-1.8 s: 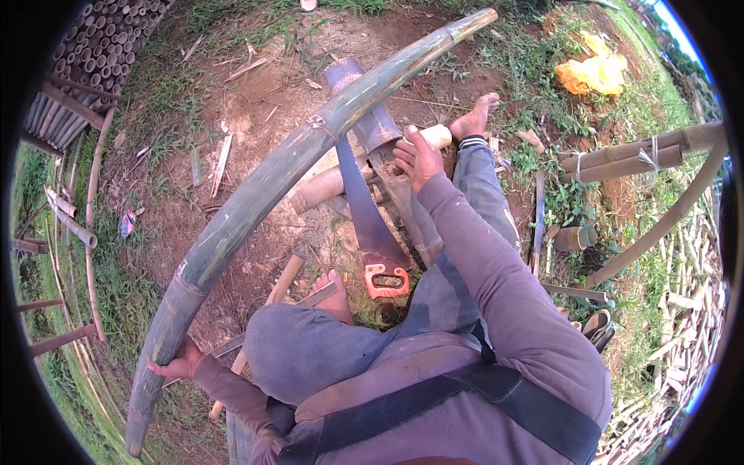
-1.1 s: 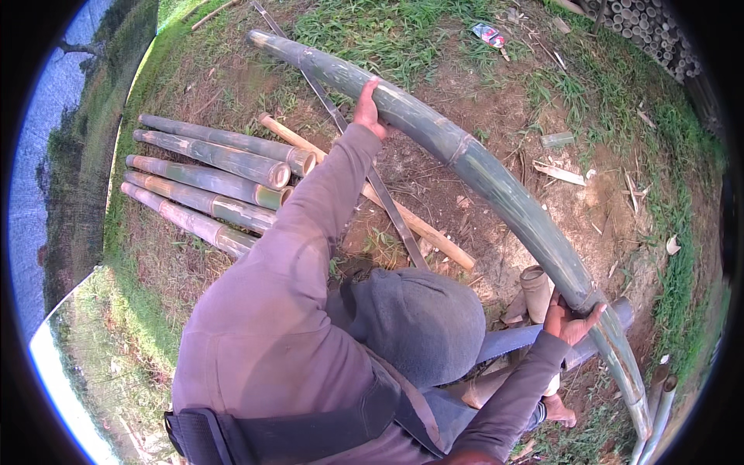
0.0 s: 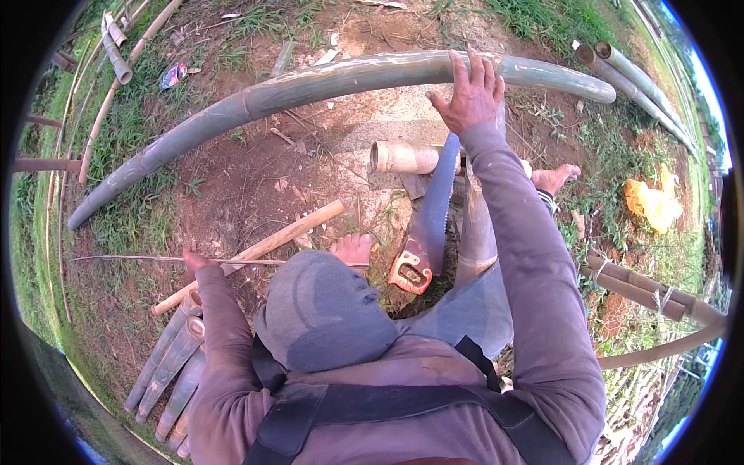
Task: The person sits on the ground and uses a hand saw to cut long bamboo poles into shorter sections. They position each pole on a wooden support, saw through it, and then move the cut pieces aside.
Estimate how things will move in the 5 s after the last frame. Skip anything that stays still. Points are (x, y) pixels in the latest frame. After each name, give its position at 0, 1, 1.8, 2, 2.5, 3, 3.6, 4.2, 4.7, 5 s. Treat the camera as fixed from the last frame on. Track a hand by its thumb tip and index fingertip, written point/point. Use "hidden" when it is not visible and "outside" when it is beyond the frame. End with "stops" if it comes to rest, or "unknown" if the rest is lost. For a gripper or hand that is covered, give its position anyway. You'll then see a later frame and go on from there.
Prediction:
long green bamboo pole: (296, 88) (289, 99) (289, 99) (289, 99) (289, 99) (319, 88) (304, 79) (288, 92) (317, 85) (291, 96)
thin split bamboo strip: (198, 260) (181, 225) (184, 191) (205, 171) (258, 118) (285, 102) (278, 100) (237, 119) (233, 114) (215, 130)
hand saw with orange handle: (430, 221) (430, 221) (430, 221) (430, 221) (430, 221) (420, 206) (413, 202) (465, 213) (464, 125) (449, 119)
left hand: (187, 243)/(194, 249) (190, 209)/(198, 197) (191, 177)/(199, 164) (185, 194)/(195, 191) (282, 118)/(280, 98) (273, 112)/(274, 93) (267, 96)/(267, 79) (282, 95)/(281, 81) (295, 94)/(298, 86) (279, 99)/(279, 84)
right hand: (431, 90)/(451, 53) (366, 193)/(358, 169) (372, 164)/(367, 142) (355, 137)/(352, 113) (345, 100)/(343, 80) (402, 282)/(401, 277) (387, 295)/(387, 275) (464, 321)/(484, 307) (469, 201)/(476, 186) (456, 199)/(466, 187)

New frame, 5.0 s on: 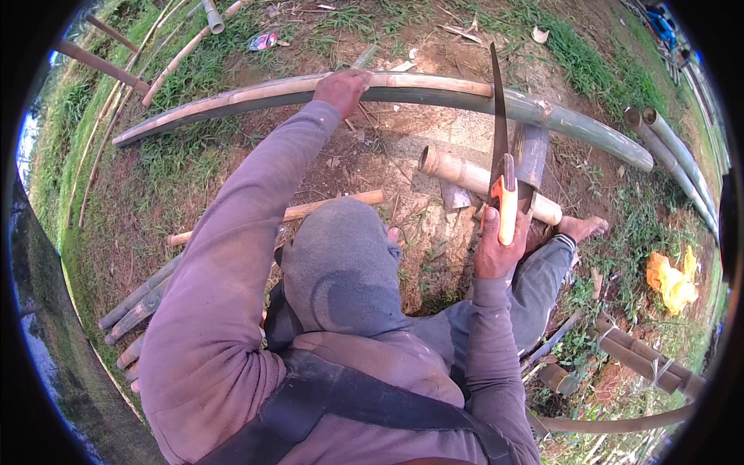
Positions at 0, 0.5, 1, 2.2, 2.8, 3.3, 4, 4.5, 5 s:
long green bamboo pole: (372, 92) (380, 89) (397, 94) (393, 92) (403, 114) (407, 116) (403, 116) (405, 113) (396, 110)
thin split bamboo strip: (308, 84) (351, 81) (325, 80) (555, 190) stops
hand saw with orange handle: (501, 145) (508, 158) (581, 180) (577, 201) (557, 215) (562, 211) (551, 245) (560, 220) (570, 159)
left hand: (365, 86)/(368, 75) (365, 87)/(371, 74) (384, 89)/(389, 82) (418, 123)/(426, 82) (399, 134)/(413, 104) (538, 146)/(524, 119) (547, 146)/(519, 132) (550, 142)/(522, 132) (527, 148)/(522, 111)
right hand: (490, 210)/(500, 205) (489, 213)/(504, 209) (574, 227)/(577, 223) (557, 256)/(558, 258) (537, 286)/(541, 282) (548, 275)/(563, 263) (540, 313)/(552, 296) (553, 292)/(565, 276) (567, 209)/(571, 208)

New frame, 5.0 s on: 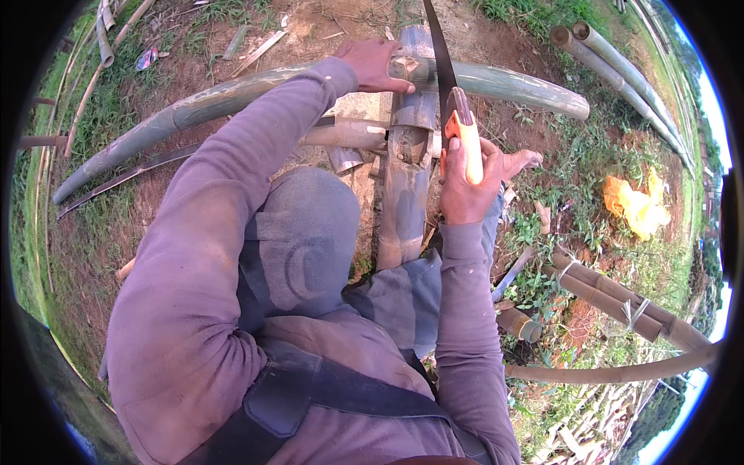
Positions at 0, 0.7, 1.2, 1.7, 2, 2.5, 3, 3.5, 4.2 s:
long green bamboo pole: (244, 93) (242, 80) (285, 63) (314, 52) (326, 53) (356, 67) (319, 50) (266, 52) (253, 60)
hand saw with orange handle: (448, 81) (468, 70) (472, 144) (469, 146) (486, 147) (495, 150) (476, 137) (438, 119) (435, 114)
left hand: (403, 82)/(392, 44) (362, 80)/(370, 47) (355, 59)/(364, 39) (423, 59)/(426, 49) (425, 69)/(426, 61) (410, 35)/outside (400, 40)/(389, 18) (408, 34)/(385, 27) (419, 38)/(384, 32)
right hand: (455, 142)/(464, 139) (480, 137)/(484, 136) (465, 214)/(468, 213) (459, 211)/(461, 211) (472, 216)/(475, 214) (477, 202)/(479, 200) (459, 203)/(469, 197) (426, 197)/(445, 191) (436, 200)/(452, 180)

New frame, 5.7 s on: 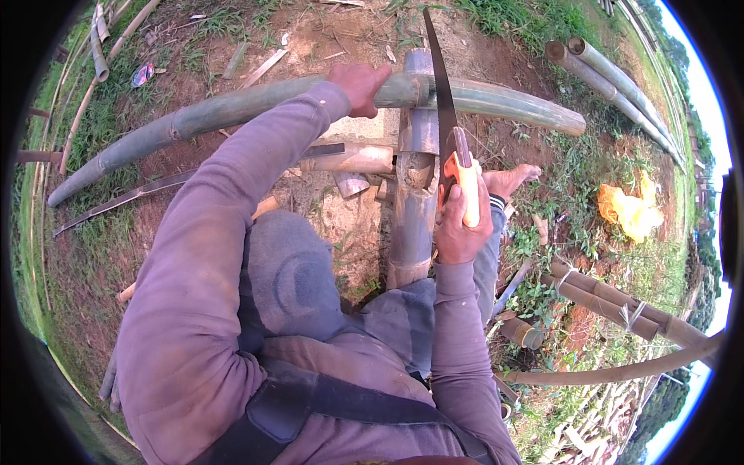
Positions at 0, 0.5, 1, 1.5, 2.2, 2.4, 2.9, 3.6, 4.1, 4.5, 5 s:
hand saw with orange handle: (446, 116) (448, 198) (447, 145) (443, 98) (445, 192) (450, 187) (449, 203) (447, 154) (447, 206) (445, 154) (441, 108)
right hand: (455, 185)/(473, 168) (452, 281)/(467, 258) (458, 218)/(470, 199) (460, 163)/(469, 149) (451, 252)/(466, 233) (456, 257)/(465, 236) (452, 282)/(463, 256) (454, 218)/(465, 201) (452, 265)/(464, 243) (452, 234)/(466, 215) (457, 170)/(466, 157)

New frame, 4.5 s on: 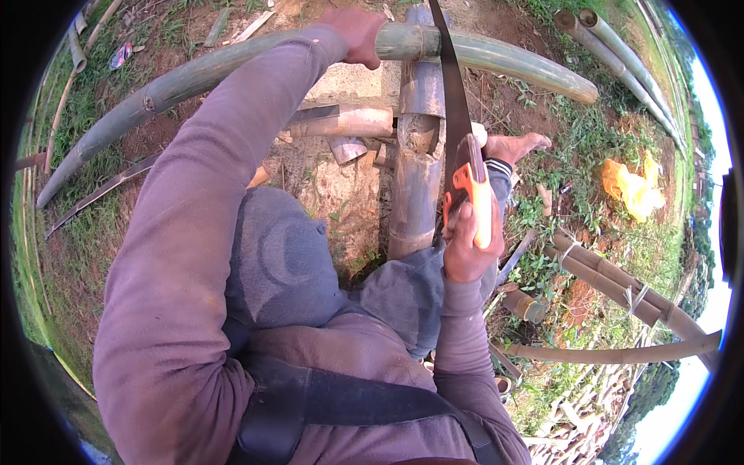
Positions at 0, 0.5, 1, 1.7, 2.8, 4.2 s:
long green bamboo pole: (232, 63) (230, 60) (237, 57) (270, 68) (262, 86) (194, 100)
hand saw with orange handle: (458, 116) (456, 65) (478, 112) (509, 141) (485, 83) (409, 133)
left hand: (370, 63)/(377, 33) (371, 57)/(378, 24) (391, 63)/(396, 29) (412, 82)/(416, 48) (133, 115)/(146, 111) (329, 90)/(328, 42)
right hand: (464, 205)/(478, 185) (472, 135)/(481, 121) (487, 206)/(499, 194) (526, 214)/(527, 209) (493, 147)/(498, 141) (406, 212)/(426, 207)

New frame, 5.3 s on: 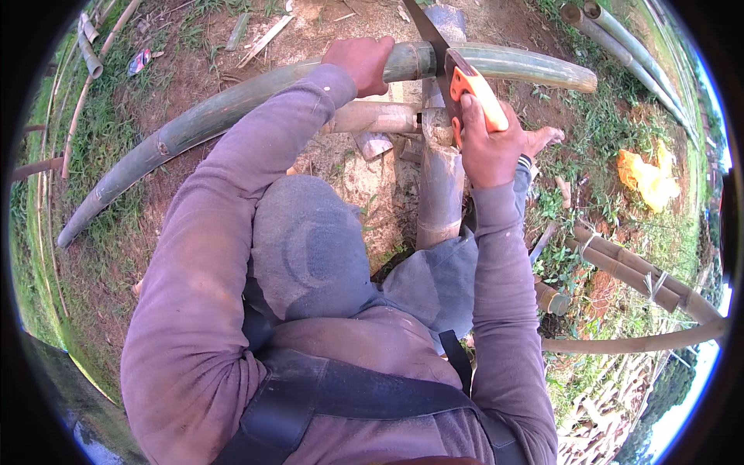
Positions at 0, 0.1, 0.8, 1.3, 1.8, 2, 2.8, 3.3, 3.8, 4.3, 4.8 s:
long green bamboo pole: (244, 99) (240, 97) (228, 103) (231, 102) (237, 94) (227, 105) (232, 104) (230, 104) (231, 110) (226, 106) (233, 108)
hand saw with orange handle: (445, 56) (442, 49) (449, 101) (441, 71) (438, 44) (457, 144) (444, 83) (461, 137) (460, 158) (459, 154) (463, 145)
right hand: (468, 107)/(476, 111) (460, 92)/(468, 96) (474, 178)/(480, 177) (458, 135)/(467, 135) (452, 102)/(460, 105) (474, 229)/(479, 230) (469, 142)/(474, 144) (487, 208)/(490, 207) (478, 237)/(483, 239) (465, 231)/(474, 234) (486, 210)/(492, 208)

